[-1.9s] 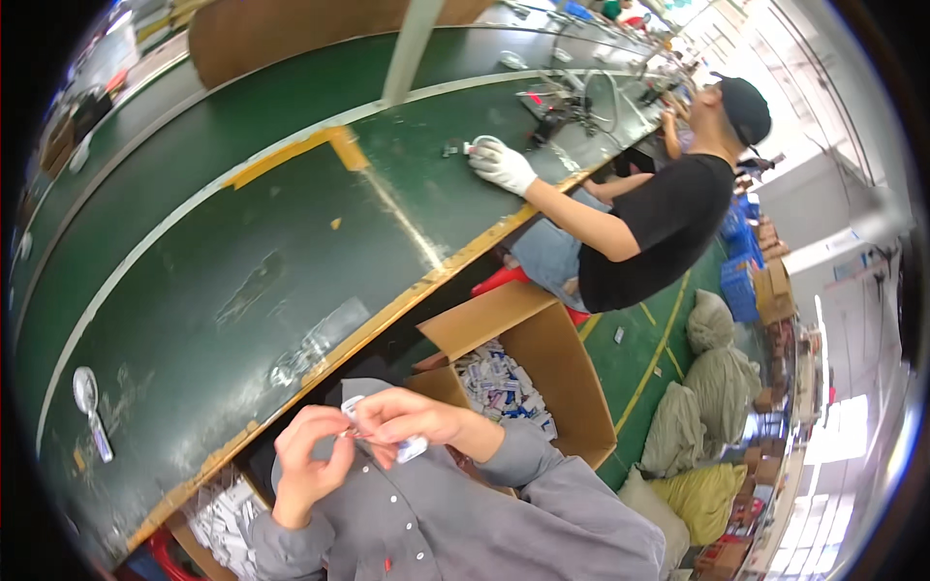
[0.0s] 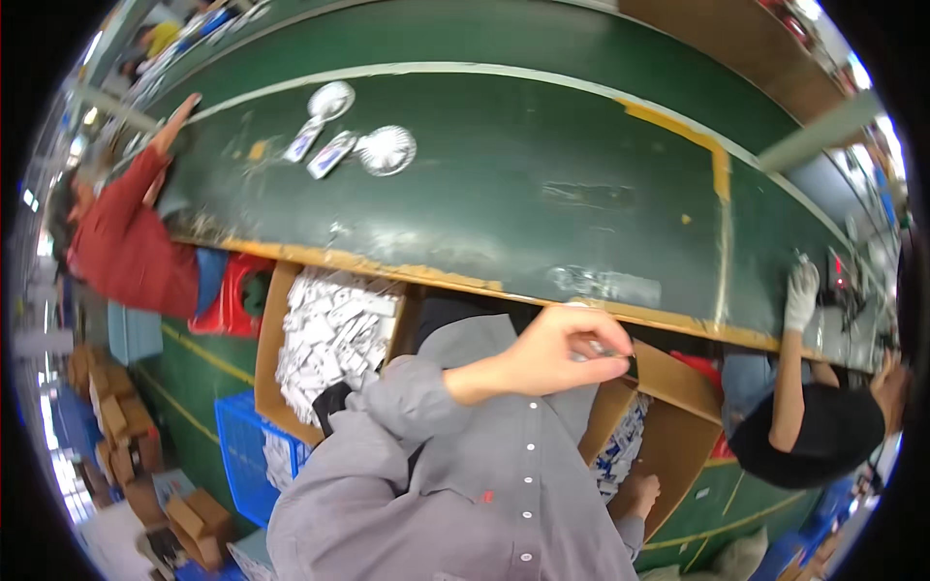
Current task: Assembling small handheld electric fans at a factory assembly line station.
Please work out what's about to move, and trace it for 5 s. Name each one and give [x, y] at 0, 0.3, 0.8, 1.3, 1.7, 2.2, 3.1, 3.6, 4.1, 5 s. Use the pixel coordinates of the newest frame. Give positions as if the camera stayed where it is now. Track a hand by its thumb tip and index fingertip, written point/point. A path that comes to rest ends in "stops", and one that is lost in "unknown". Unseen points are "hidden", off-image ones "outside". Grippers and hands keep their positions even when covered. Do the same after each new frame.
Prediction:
white handheld mini fan: [584, 346] [593, 317] [604, 273] [741, 288] [765, 276] [779, 249] stops
white handheld mini fan: [373, 150] [373, 150] [373, 150] [357, 153] [502, 212] [531, 228] [587, 331] [601, 381] [584, 374] [588, 347]
left hand: [616, 366]/[624, 353] [669, 370]/[675, 359] [515, 194]/[522, 175] [336, 151]/[321, 128] [478, 192]/[487, 152] [530, 193]/[516, 168] [596, 322]/[628, 306] [581, 373]/[600, 360] [588, 375]/[594, 365] [560, 259]/[562, 240]
right hand: [631, 470]/[638, 463] [602, 404]/[636, 345] [631, 297]/[606, 269] [739, 305]/[743, 302] [780, 298]/[773, 282] [734, 264]/[755, 248] [615, 310]/[600, 318] [608, 359]/[596, 368] [604, 373]/[592, 399] [582, 390]/[649, 344]

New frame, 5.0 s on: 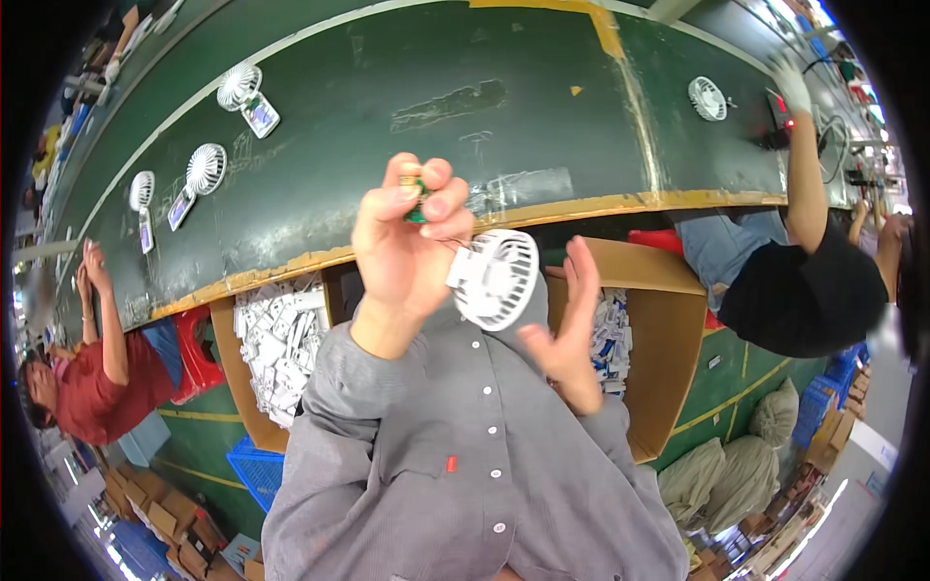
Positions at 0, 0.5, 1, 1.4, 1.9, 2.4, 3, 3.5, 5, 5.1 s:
white handheld mini fan: [496, 277] [554, 220] [640, 192] [683, 135] [690, 130] [690, 130] [690, 130] hidden hidden hidden
white handheld mini fan: [244, 94] [244, 94] [366, 94] [384, 113] [442, 166] [490, 250] [567, 344] [577, 342] [609, 211] [617, 198]
left hand: [404, 195]/[397, 173] [308, 97]/[273, 72] [381, 146]/[396, 121] [425, 158]/[436, 127] [420, 186]/[429, 150] [452, 253]/[463, 220] [488, 314]/[521, 282] [517, 314]/[529, 310] [198, 172]/[166, 164] [201, 171]/[180, 167]
right hand: [519, 322]/[581, 246] [617, 217]/[564, 191] [684, 195]/[652, 167] [668, 143]/[686, 125] [448, 204]/[459, 180] [478, 288]/[495, 267] [507, 298]/[492, 316] [521, 313]/[515, 345] [644, 231]/[609, 197] [651, 221]/[623, 189]

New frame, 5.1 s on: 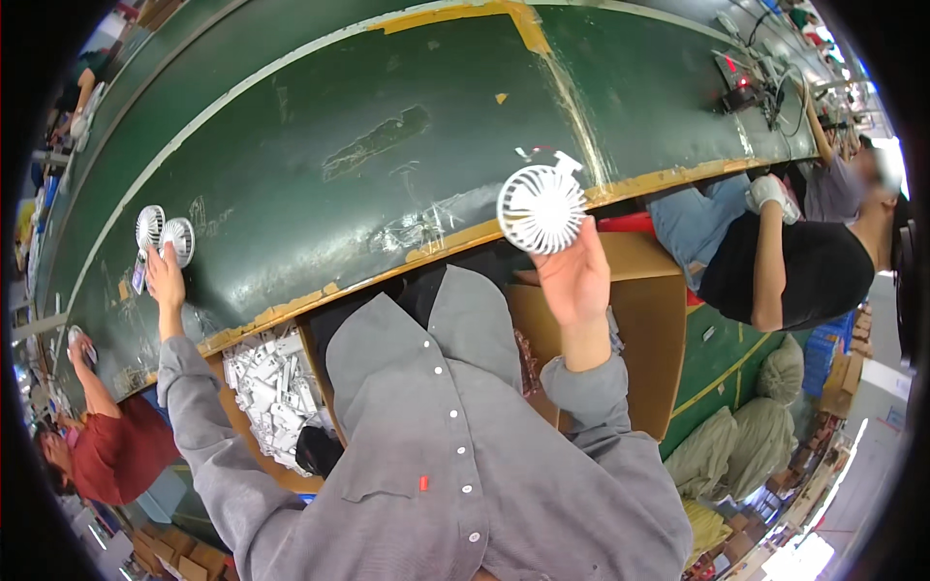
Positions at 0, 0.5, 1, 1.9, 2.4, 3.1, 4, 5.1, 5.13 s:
white handheld mini fan: [541, 208] [631, 95] [666, 74] stops
white handheld mini fan: [176, 244] [259, 199] [266, 197] [359, 151] [383, 188] [387, 189] [424, 212] [469, 343] [477, 341]
white handheld mini fan: [148, 229] [148, 229] [185, 210] [296, 145] stops
white handheld mini fan: hidden hidden [146, 238] [242, 163] stops
left hand: [167, 245]/[148, 243] [240, 194]/[205, 188] [186, 228]/[157, 221] [352, 193]/[326, 161] [390, 207]/[372, 215] [407, 233]/[420, 210] [426, 240]/[430, 196] [504, 365]/[503, 362] [505, 368]/[504, 365]
right hand: [592, 218]/[558, 190] [633, 116]/[641, 94] [498, 222]/[496, 193] [482, 280]/[484, 264] [458, 297]/[460, 275] [434, 235]/[425, 221] [473, 250]/[478, 233] [514, 361]/[523, 374] [517, 364]/[527, 377]

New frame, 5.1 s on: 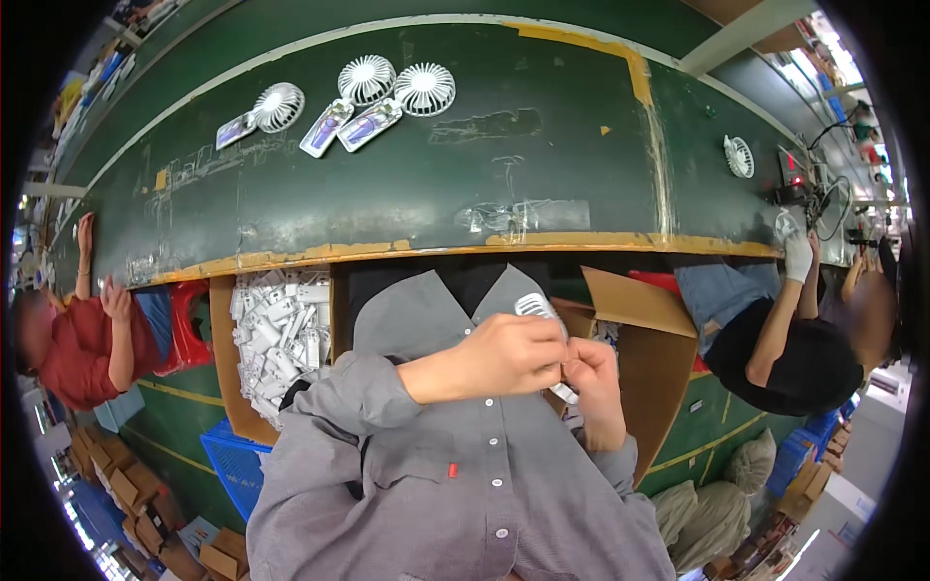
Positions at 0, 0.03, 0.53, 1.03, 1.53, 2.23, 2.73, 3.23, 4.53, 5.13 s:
white handheld mini fan: [543, 328] [550, 329] [438, 284] [572, 260] [650, 208] [725, 161] hidden hidden hidden hidden
white handheld mini fan: [357, 92] [357, 92] [357, 92] [357, 92] [354, 87] [503, 136] [505, 188] [476, 201] [523, 331] [478, 387]
left hand: [555, 362]/[558, 358] [555, 365]/[557, 361] [475, 257]/[475, 247] [467, 207]/[472, 188] [353, 136]/[329, 96] [508, 177]/[521, 156] [489, 206]/[505, 159] [466, 211]/[465, 182] [529, 314]/[517, 304] [543, 334]/[540, 329]
right hand: [563, 361]/[565, 376] [564, 365]/[567, 381] [623, 389]/[630, 395] [530, 293]/[568, 222] [661, 234]/[657, 208] [566, 188]/[575, 162] [523, 211]/[533, 188] [512, 294]/[517, 286] [543, 285]/[552, 305] [565, 318]/[561, 325]

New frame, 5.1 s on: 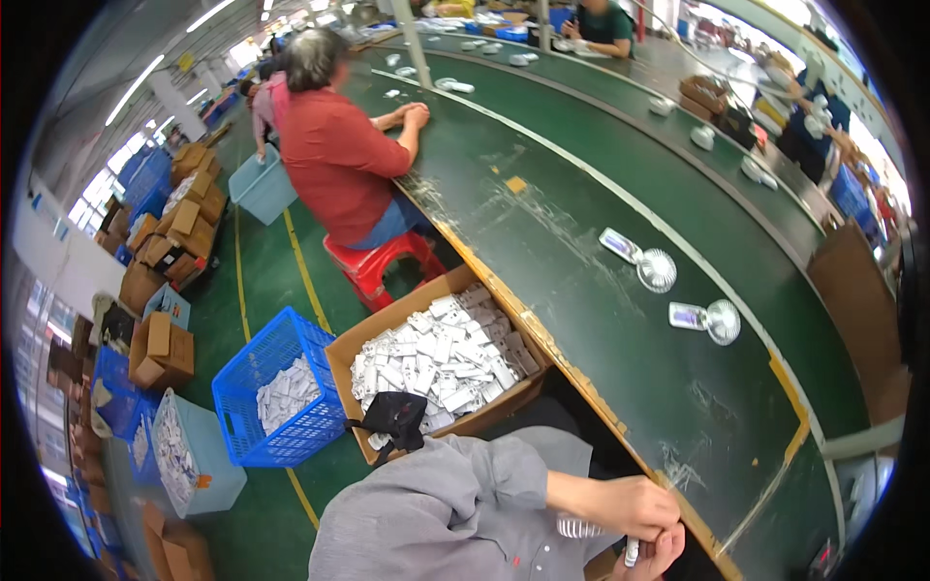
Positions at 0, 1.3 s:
white handheld mini fan: [593, 529] [686, 505]
left hand: [659, 528]/[662, 524] [725, 438]/[737, 431]
right hand: [670, 529]/[661, 532] [690, 522]/[688, 491]

